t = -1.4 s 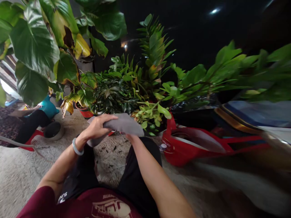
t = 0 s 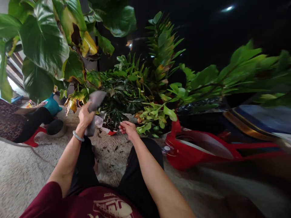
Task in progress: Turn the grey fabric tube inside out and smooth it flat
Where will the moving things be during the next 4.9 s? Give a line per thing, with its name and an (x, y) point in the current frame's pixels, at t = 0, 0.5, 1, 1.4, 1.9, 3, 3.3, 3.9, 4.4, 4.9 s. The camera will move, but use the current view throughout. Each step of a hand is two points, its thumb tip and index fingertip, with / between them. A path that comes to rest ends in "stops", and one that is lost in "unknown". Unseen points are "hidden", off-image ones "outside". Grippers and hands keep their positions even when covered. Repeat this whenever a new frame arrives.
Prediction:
grey fabric tube: (93, 107) (86, 103) (82, 101) (92, 118) (96, 120) (123, 104) (121, 119) (116, 118) (110, 122) (97, 122)
left hand: (94, 113)/(92, 104) (89, 110)/(85, 101) (86, 109)/(82, 101) (93, 122)/(90, 115) (97, 125)/(94, 117) (118, 110)/(123, 98) (117, 120)/(124, 111) (113, 120)/(118, 110) (105, 126)/(108, 116) (95, 125)/(94, 116)

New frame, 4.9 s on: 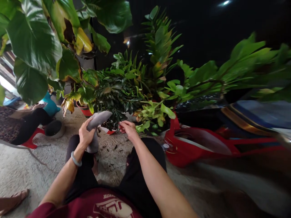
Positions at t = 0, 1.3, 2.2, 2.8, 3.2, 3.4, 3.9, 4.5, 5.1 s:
grey fabric tube: (95, 122) (110, 99) (114, 114) (91, 100) (96, 127) (83, 100) (87, 110) (99, 114) (117, 103)
left hand: (93, 125)/(92, 116) (110, 106)/(108, 96) (111, 119)/(113, 106) (92, 107)/(88, 97) (96, 131)/(94, 123) (85, 107)/(80, 99) (88, 116)/(82, 109) (99, 122)/(96, 112) (114, 111)/(118, 100)

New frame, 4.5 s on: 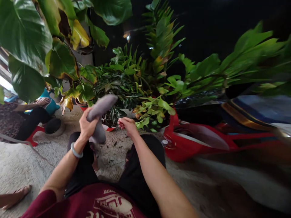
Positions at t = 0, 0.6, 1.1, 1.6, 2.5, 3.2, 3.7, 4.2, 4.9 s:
grey fabric tube: (97, 112) (115, 100) (98, 106) (100, 116) (109, 126) (93, 113) (104, 125) (113, 125) (90, 103)
left hand: (97, 119)/(95, 110) (112, 109)/(117, 97) (96, 112)/(96, 101) (99, 122)/(99, 111) (107, 128)/(110, 117) (93, 118)/(91, 108) (103, 130)/(105, 121) (111, 130)/(116, 121) (92, 111)/(88, 102)

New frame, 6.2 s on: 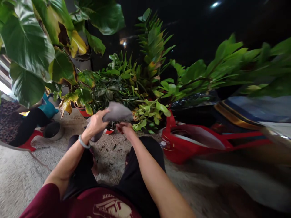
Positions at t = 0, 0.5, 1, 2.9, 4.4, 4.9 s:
grey fabric tube: (112, 114) (91, 113) (87, 102) (105, 126) (92, 102) (94, 94)
left hand: (107, 121)/(111, 111) (92, 118)/(89, 110) (88, 109)/(84, 100) (102, 129)/(104, 119) (92, 109)/(87, 100) (96, 104)/(91, 93)

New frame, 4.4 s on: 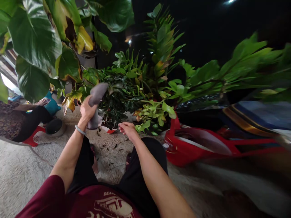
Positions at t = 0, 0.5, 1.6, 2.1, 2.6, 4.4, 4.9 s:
grey fabric tube: (95, 101) (98, 92) (106, 93) (113, 96) (106, 117) (115, 105) (111, 119)
left hand: (95, 107)/(91, 99) (100, 102)/(95, 92) (105, 105)/(104, 93) (111, 106)/(112, 93) (103, 121)/(105, 111) (113, 112)/(111, 101) (109, 124)/(112, 113)

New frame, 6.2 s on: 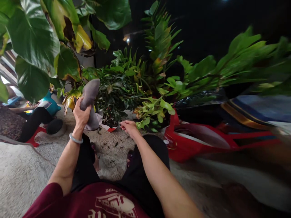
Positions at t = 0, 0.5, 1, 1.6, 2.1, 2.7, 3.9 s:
grey fabric tube: (88, 101) (102, 128) (118, 128) (130, 116) (108, 127) (99, 113) (117, 148)
left hand: (90, 107)/(85, 97) (103, 131)/(102, 123) (114, 143)/(112, 122) (96, 111)/(94, 109) (95, 109)/(95, 107) unknown
right hand: (120, 123)/(120, 125) (123, 121)/(122, 123) (114, 128)/(118, 121) (122, 117)/(128, 112) (103, 125)/(106, 119) (94, 116)/(97, 107) (111, 143)/(114, 135)

